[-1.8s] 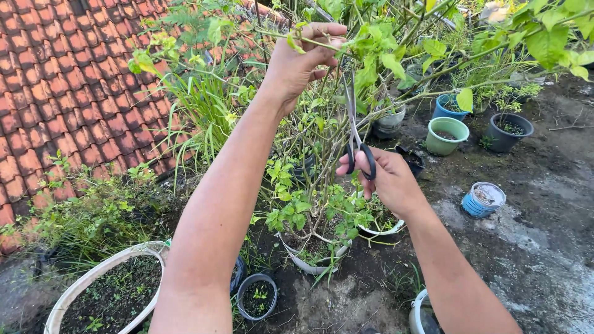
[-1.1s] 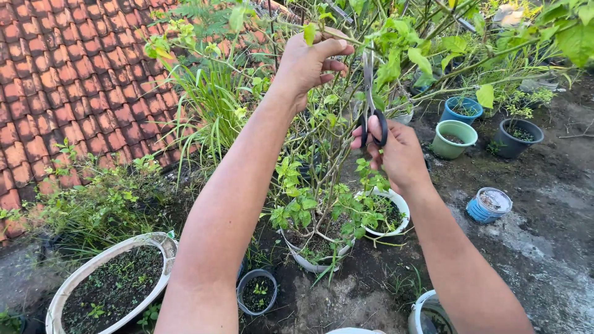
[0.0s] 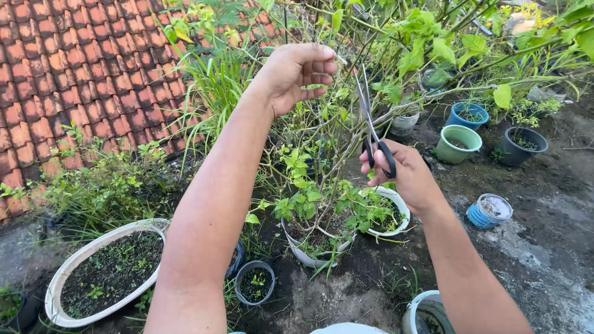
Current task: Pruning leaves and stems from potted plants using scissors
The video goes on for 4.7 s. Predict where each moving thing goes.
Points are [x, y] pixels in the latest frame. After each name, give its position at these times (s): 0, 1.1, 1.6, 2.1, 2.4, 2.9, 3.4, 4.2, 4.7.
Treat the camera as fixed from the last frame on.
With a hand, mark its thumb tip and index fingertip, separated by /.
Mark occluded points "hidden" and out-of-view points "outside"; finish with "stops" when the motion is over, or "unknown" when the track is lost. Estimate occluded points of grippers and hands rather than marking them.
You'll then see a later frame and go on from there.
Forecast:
black-handled scissors: [372, 128] [434, 151] [473, 151] [461, 178] [472, 178] [494, 175] [469, 130] [462, 114] [473, 117]
left hand: [329, 55]/[334, 57] [423, 42]/[419, 52] [463, 6]/outside [410, 107]/[420, 112] [437, 117]/[449, 110] [467, 59]/[469, 44] [497, 31]/[495, 41] [494, 41]/[493, 50] [489, 46]/[489, 55]
right hand: [374, 154]/[362, 159] [426, 188]/[419, 180] [462, 183]/[457, 181] [457, 201]/[457, 204] [472, 204]/[470, 209] [502, 205]/[484, 210] [467, 154]/[450, 164] [454, 132]/[434, 137] [466, 134]/[445, 146]

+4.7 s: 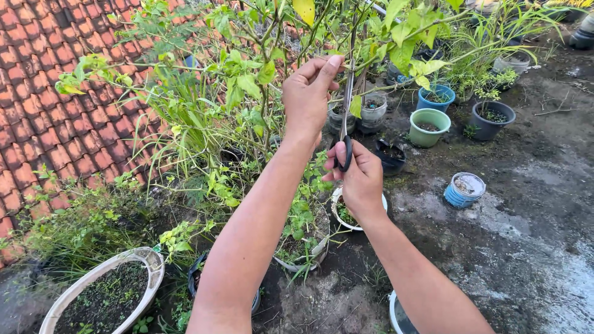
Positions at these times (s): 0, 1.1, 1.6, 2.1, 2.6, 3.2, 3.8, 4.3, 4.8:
black-handled scissors: [345, 125] [383, 175] [395, 161] [389, 153] [387, 144] [388, 146] [381, 190] [384, 197] [374, 171]
left hand: [337, 60]/[342, 66] [360, 135]/[359, 134] [385, 95]/[363, 67] [374, 96]/[371, 98] [367, 99]/[368, 101] [368, 99]/[368, 101] [340, 153]/[342, 148] [340, 179]/[347, 180] [327, 127]/[326, 119]
right hand: [339, 142]/[329, 155] [384, 202]/[373, 204] [400, 192]/[389, 195] [391, 180]/[385, 182] [396, 171]/[385, 178] [392, 173]/[390, 181] [387, 215]/[380, 218] [389, 220]/[385, 227] [381, 194]/[383, 203]

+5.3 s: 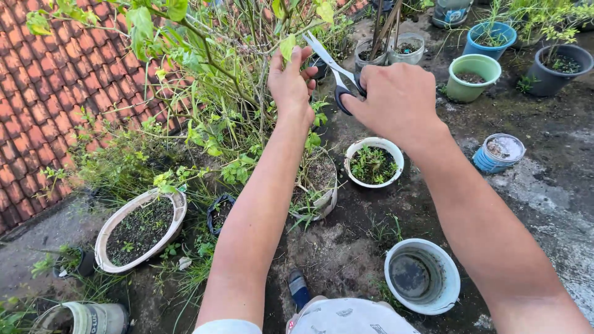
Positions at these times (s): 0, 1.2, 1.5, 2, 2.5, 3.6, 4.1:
black-handled scissors: [336, 71] [336, 57] [329, 68] [330, 75] [333, 84] [276, 111] [259, 77]
left hand: [297, 50]/[292, 42] [297, 47]/[282, 21] [291, 46]/[289, 42] [291, 52]/[288, 73] [292, 58]/[289, 83] [185, 158]/[185, 150] [149, 49]/[157, 52]
right hand: [347, 97]/[371, 96] [346, 82]/[363, 84] [339, 93]/[357, 92] [347, 102]/[358, 99] [348, 110]/[356, 108] [282, 131]/[284, 144] [256, 93]/[266, 114]

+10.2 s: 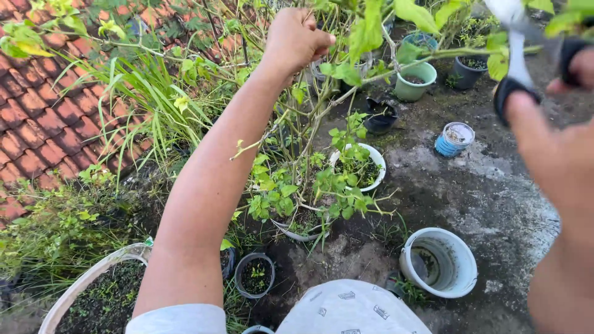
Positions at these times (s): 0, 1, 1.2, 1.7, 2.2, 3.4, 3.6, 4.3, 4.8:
black-handled scissors: [524, 51] [381, 125] [369, 107] [354, 104] [353, 101] [366, 123] [366, 144] [437, 176] [423, 134]
left hand: [332, 44]/[305, 34] [326, 43]/[304, 38] [318, 44]/[299, 38] [322, 48]/[297, 38] [311, 36]/[324, 39] [195, 122]/[195, 125] [263, 200]/[249, 231] [418, 212]/[400, 189] [390, 182]/[394, 177]
right hand: [518, 89]/[565, 63] [400, 152]/[404, 148] [375, 132]/[392, 140] [359, 120]/[380, 128] [361, 116]/[380, 125] [367, 145]/[372, 153] [369, 167]/[366, 173] [447, 199]/[450, 202] [434, 151]/[441, 158]

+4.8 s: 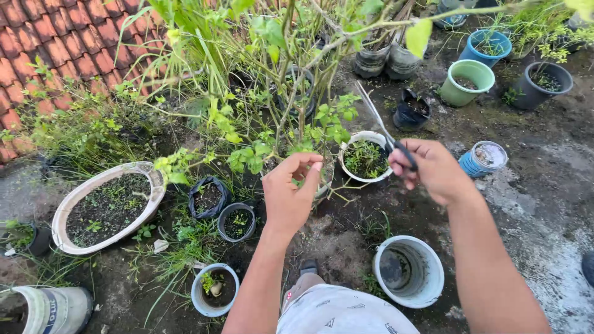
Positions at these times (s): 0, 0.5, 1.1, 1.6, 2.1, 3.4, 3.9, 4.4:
black-handled scissors: [386, 132] [388, 88] [379, 74] [378, 67] [374, 68] [324, 108] [320, 114] [310, 116]
left hand: [317, 165]/[322, 161] [302, 136]/[303, 111] [338, 93]/[335, 62] [340, 92]/[336, 60] [337, 89]/[332, 58] [307, 113]/[307, 93] [302, 101]/[311, 76] [282, 99]/[297, 75]
right hand: [391, 153]/[395, 162] [397, 104]/[401, 115] [384, 90]/[402, 101] [386, 81]/[408, 84] [392, 75]/[404, 82] [333, 131]/[338, 135] [326, 129]/[333, 134] [315, 133]/[322, 138]

